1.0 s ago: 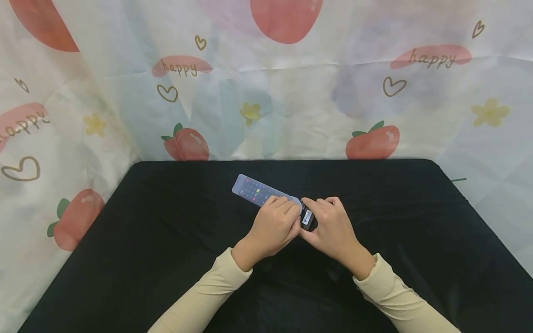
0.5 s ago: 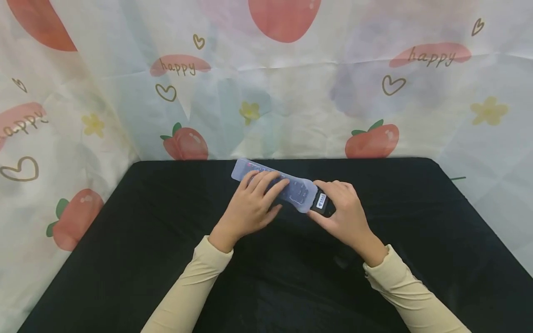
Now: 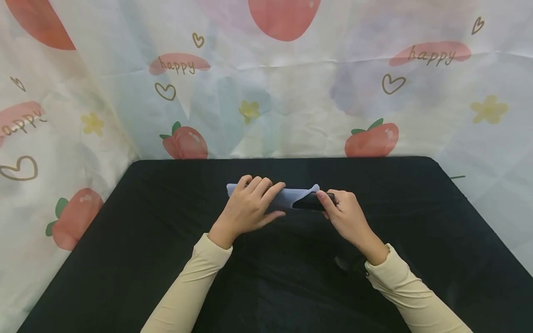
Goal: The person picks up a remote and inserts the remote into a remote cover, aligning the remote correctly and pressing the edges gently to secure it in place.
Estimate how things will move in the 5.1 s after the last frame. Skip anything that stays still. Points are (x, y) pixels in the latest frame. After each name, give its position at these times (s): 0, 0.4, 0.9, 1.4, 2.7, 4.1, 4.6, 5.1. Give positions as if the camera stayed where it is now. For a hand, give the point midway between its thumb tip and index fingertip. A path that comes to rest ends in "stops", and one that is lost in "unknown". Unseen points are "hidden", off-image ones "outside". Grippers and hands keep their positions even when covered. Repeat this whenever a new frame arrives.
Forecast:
black remote control: (291, 199) (291, 194) (291, 196) (291, 194) (283, 204) (285, 182) (288, 186) (290, 186)
translucent blue silicone remote cover: (274, 196) (269, 191) (269, 191) (270, 190) (263, 196) (274, 169) (278, 174) (278, 178)
left hand: (292, 195) (290, 192) (290, 193) (288, 192) (288, 205) (296, 206) (299, 207) (307, 212)
right hand: (327, 201) (320, 195) (320, 203) (320, 203) (312, 216) (310, 206) (318, 207) (320, 205)

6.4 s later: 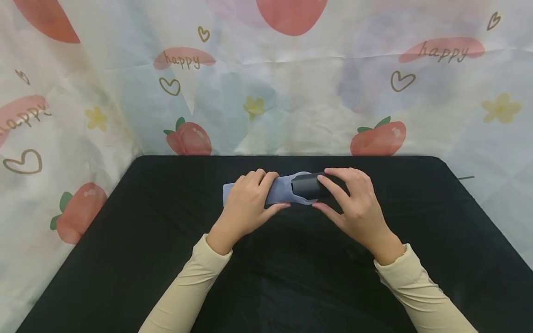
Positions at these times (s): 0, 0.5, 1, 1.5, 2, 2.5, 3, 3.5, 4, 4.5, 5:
black remote control: (286, 189) (289, 197) (292, 189) (293, 192) (290, 196) (289, 199) (289, 200) (289, 199) (289, 189) (292, 188) (295, 186)
translucent blue silicone remote cover: (270, 191) (270, 195) (276, 188) (278, 192) (278, 194) (277, 197) (278, 199) (277, 197) (275, 190) (282, 190) (284, 189)
left hand: (292, 192) (293, 195) (258, 179) (261, 184) (267, 188) (268, 191) (272, 194) (273, 191) (265, 186) (273, 191) (273, 192)
right hand: (327, 190) (323, 199) (334, 189) (332, 192) (327, 195) (320, 200) (315, 202) (318, 200) (327, 194) (331, 196) (343, 190)

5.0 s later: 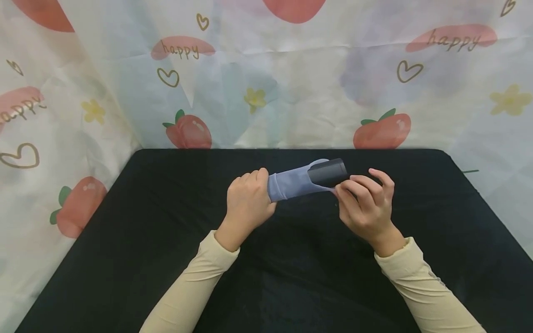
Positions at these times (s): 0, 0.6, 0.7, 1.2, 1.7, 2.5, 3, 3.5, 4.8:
black remote control: (297, 181) (292, 183) (290, 186) (290, 208) (285, 209) (283, 203) (286, 196) (285, 195) (275, 199)
translucent blue silicone remote cover: (286, 184) (280, 184) (280, 185) (282, 204) (277, 206) (274, 202) (277, 197) (278, 197) (269, 201)
left hand: (275, 188) (271, 181) (269, 178) (274, 188) (270, 192) (263, 192) (263, 192) (267, 194) (263, 203)
right hand: (347, 186) (339, 195) (337, 196) (328, 204) (335, 201) (340, 203) (338, 212) (333, 209) (330, 219)

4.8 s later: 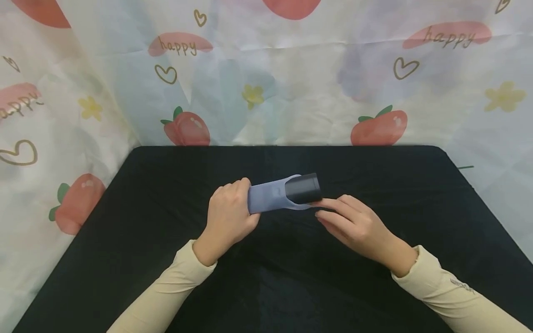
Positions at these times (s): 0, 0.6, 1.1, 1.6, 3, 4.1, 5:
black remote control: (273, 195) (277, 203) (278, 214) (275, 210) (274, 214) (273, 204) (281, 200)
translucent blue silicone remote cover: (267, 197) (270, 204) (272, 214) (271, 210) (274, 214) (273, 204) (281, 200)
left hand: (261, 199) (264, 206) (265, 210) (271, 211) (273, 219) (273, 207) (288, 200)
right hand: (327, 215) (325, 224) (344, 221) (341, 205) (341, 214) (334, 207) (335, 199)

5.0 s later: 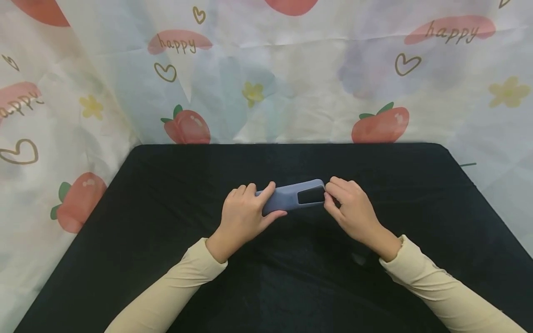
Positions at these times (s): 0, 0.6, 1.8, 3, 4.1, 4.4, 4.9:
left hand: (288, 198) (285, 203) (270, 196) (272, 191) (267, 191) stops
right hand: (335, 198) (317, 198) (326, 198) (330, 193) (334, 203) (340, 203) (349, 200)

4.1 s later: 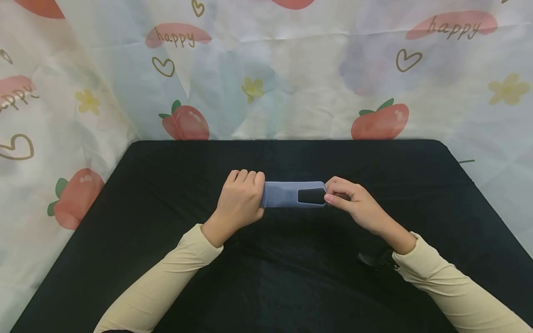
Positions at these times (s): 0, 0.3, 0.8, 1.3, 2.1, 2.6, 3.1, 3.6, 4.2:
black remote control: (279, 194) (280, 193) (281, 194) (280, 191) (283, 196) (280, 193) (287, 188) (298, 170) (292, 153)
translucent blue silicone remote cover: (279, 194) (280, 193) (281, 194) (280, 191) (283, 196) (280, 193) (287, 188) (298, 170) (292, 153)
left hand: (267, 188) (267, 187) (267, 189) (266, 188) (266, 191) (268, 187) (277, 183) (276, 174) (277, 155)
right hand: (335, 200) (340, 200) (350, 197) (353, 192) (338, 200) (323, 190) (324, 187) (339, 170) (325, 156)

